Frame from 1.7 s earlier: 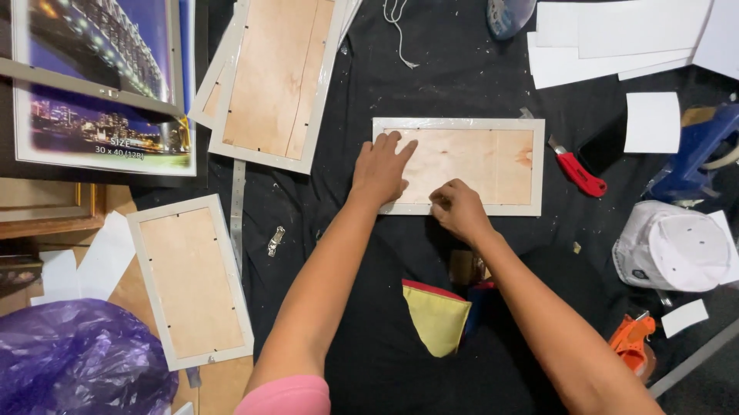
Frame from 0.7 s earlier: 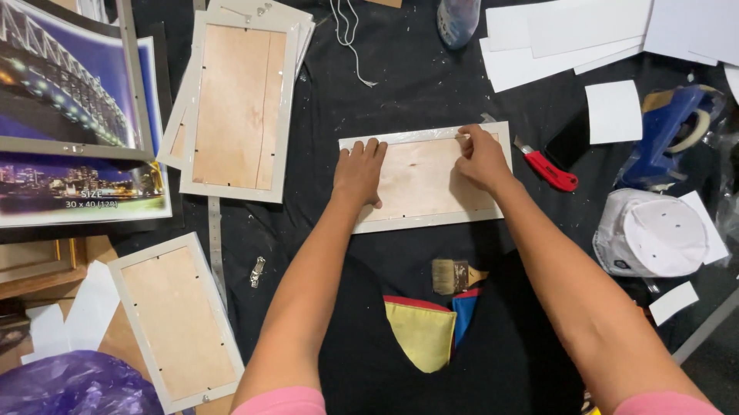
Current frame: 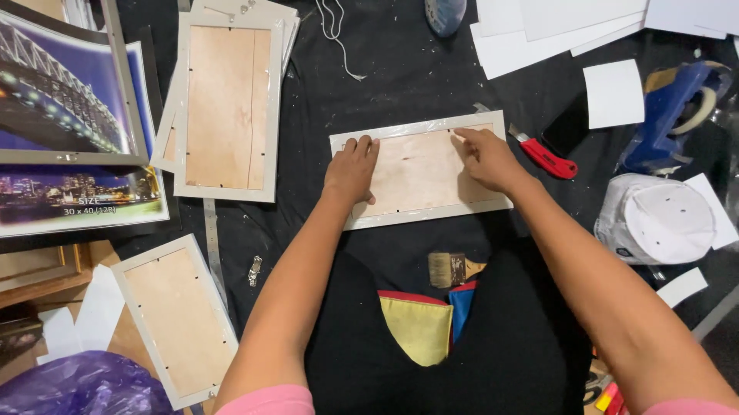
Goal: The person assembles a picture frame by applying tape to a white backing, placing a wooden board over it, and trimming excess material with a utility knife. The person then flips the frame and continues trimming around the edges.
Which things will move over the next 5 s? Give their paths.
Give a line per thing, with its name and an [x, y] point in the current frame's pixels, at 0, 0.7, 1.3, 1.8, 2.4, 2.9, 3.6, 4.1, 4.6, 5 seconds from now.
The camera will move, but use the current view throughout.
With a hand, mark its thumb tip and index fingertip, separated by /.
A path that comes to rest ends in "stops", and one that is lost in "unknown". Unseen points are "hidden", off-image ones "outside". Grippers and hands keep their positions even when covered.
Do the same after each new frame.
red utility knife: [545, 157] [545, 157] [545, 157] [545, 157] [514, 141] [353, 167] [341, 187] [344, 208] [332, 209] [340, 232]
left hand: [373, 203]/[376, 146] [371, 201]/[373, 144] [339, 187]/[340, 194] [353, 181]/[325, 171] [333, 146]/[328, 154] [334, 147]/[328, 157] [334, 147]/[329, 155] [337, 162]/[330, 162] stops
right hand: [472, 158]/[457, 135] [473, 196]/[478, 196] [491, 185]/[493, 175] [490, 188]/[493, 182] [528, 156]/[524, 148] [362, 174]/[365, 158] [365, 195]/[368, 179] [372, 214]/[375, 198] [366, 216]/[370, 198] [376, 237]/[377, 221]

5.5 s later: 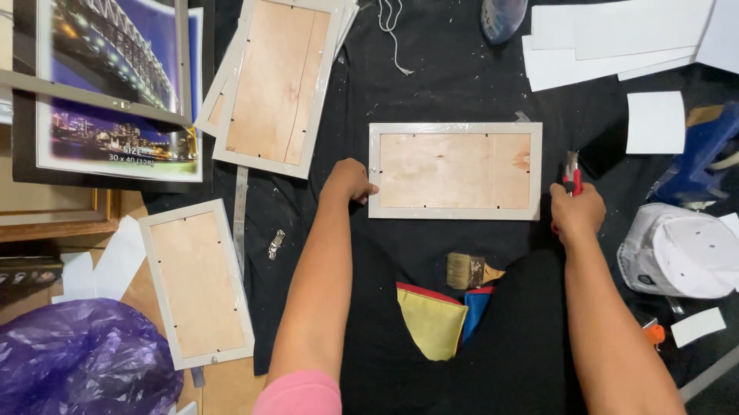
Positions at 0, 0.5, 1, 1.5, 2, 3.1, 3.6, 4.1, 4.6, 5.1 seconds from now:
white picture frame with plywood back: [455, 171] [449, 166] [458, 172] [444, 167] [381, 176] [412, 261] [407, 222] [262, 117] [275, 99] [275, 93]
red utility knife: [572, 182] [566, 205] stops
left hand: [377, 191]/[367, 194] [394, 171]/[372, 172] [394, 157]/[364, 171] [348, 180]/[354, 175] [284, 214]/[288, 208] [288, 229]/[308, 206] [281, 244]/[309, 233] [218, 164]/[221, 160] [222, 121]/[221, 117] [230, 116]/[218, 112]
right hand: [552, 190]/[567, 191] [531, 189]/[533, 184] [544, 179]/[544, 190] [542, 169]/[538, 174] [497, 157]/[480, 143] [447, 197]/[450, 194] [457, 214]/[451, 218] [382, 183]/[397, 160] [473, 206]/[470, 207] [458, 209]/[455, 212]

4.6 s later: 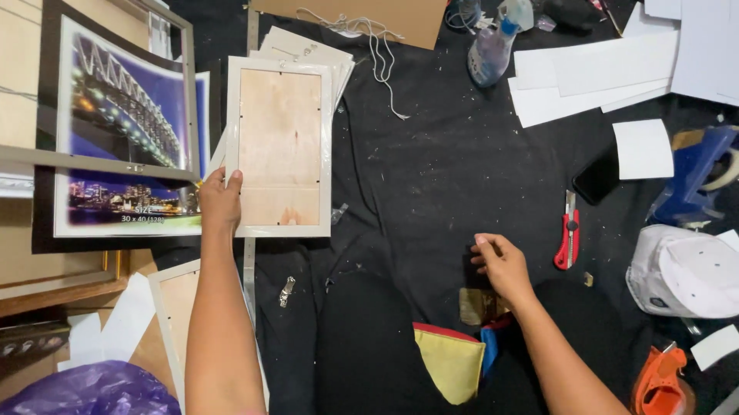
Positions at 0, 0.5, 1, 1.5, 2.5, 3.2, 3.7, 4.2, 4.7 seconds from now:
white picture frame with plywood back: [182, 329] [182, 329] [182, 329] [205, 341] [310, 288] [467, 199] [469, 201] [466, 200] [467, 193]
red utility knife: [568, 235] [568, 235] [568, 235] [568, 235] [568, 235] [568, 235] [567, 213] [550, 191] [513, 184]
left hand: [230, 172]/[228, 168] [237, 167]/[226, 163] [259, 370]/[229, 399] [226, 400]/[234, 410] [210, 347]/[204, 350] [394, 198]/[374, 202] [402, 206]/[374, 191] [410, 207]/[386, 187] [460, 188]/[448, 164]
right hand: [480, 239]/[476, 239] [466, 241]/[462, 244] [464, 241]/[462, 243] [467, 244]/[466, 245] [550, 220]/[509, 217] [532, 203]/[539, 192] [559, 224]/[579, 222] [559, 191]/[556, 192] [520, 191]/[516, 193]

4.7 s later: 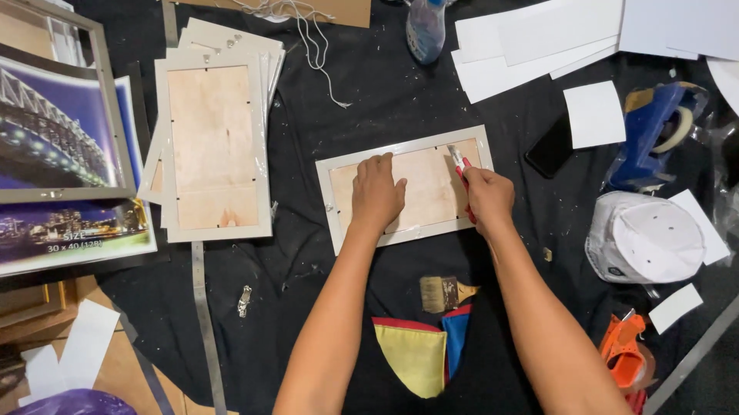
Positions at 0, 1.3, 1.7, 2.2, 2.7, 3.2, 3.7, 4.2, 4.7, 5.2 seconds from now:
red utility knife: [461, 169] [453, 168] [453, 170] [448, 167] [451, 177] [459, 204] [450, 206] [431, 191] [411, 190] [384, 184]
left hand: [403, 181]/[389, 156] [409, 174]/[393, 142] [409, 174]/[393, 142] [416, 179]/[397, 142] [414, 179]/[398, 143] [435, 162]/[425, 138] [434, 147]/[430, 133] [401, 194]/[400, 196] [407, 191]/[411, 192] [358, 174]/[361, 155]
right hand: [469, 176]/[466, 178] [451, 168]/[457, 177] [458, 168]/[459, 158] [446, 165]/[448, 157] [446, 162]/[446, 154] [458, 187]/[457, 186] [450, 196]/[447, 188] [434, 200]/[429, 189] [416, 196]/[419, 203] [383, 185]/[387, 180]

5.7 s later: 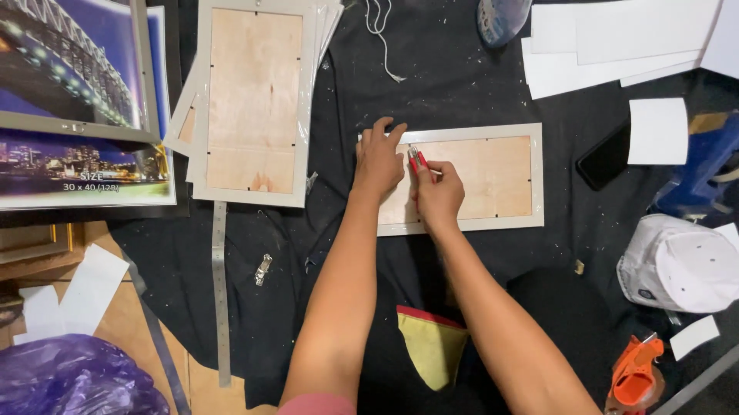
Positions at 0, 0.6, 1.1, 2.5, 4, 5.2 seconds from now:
red utility knife: [418, 165] [415, 174] [409, 197] [429, 196] [518, 202] [501, 209]
left hand: [399, 156]/[404, 128] [401, 155]/[403, 133] [372, 197]/[362, 193] [403, 222]/[395, 190] [467, 221]/[471, 205] [478, 219]/[476, 187]
right hand: [423, 169]/[425, 168] [418, 162]/[420, 163] [413, 206]/[408, 188] [433, 198]/[430, 190] [521, 205]/[523, 195] [516, 191]/[509, 197]

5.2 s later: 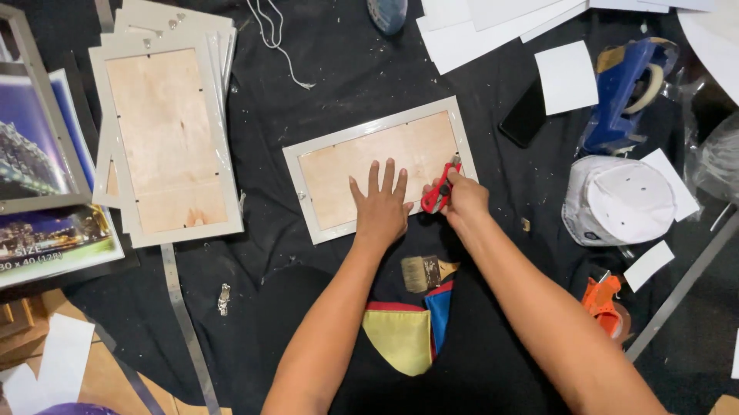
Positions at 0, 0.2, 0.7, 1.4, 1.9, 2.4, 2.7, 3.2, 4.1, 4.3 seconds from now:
red utility knife: [441, 188] [435, 186] [445, 173] [487, 156] [470, 138] [467, 150] [476, 175] [483, 203] [364, 219] [364, 220]
left hand: [412, 204]/[405, 174] [412, 205]/[404, 174] [411, 207]/[403, 174] [345, 171]/[324, 148] [398, 229]/[404, 182] [396, 226]/[402, 181] [396, 227]/[403, 181] [398, 226]/[401, 180] [330, 210]/[301, 191] [330, 211]/[300, 191]
right hand: [449, 167]/[447, 174] [447, 163]/[447, 170] [458, 162]/[451, 163] [482, 162]/[495, 166] [474, 152]/[478, 131] [474, 169]/[475, 149] [482, 193]/[481, 172] [489, 214]/[485, 200] [382, 216]/[370, 212] [382, 216]/[370, 211]

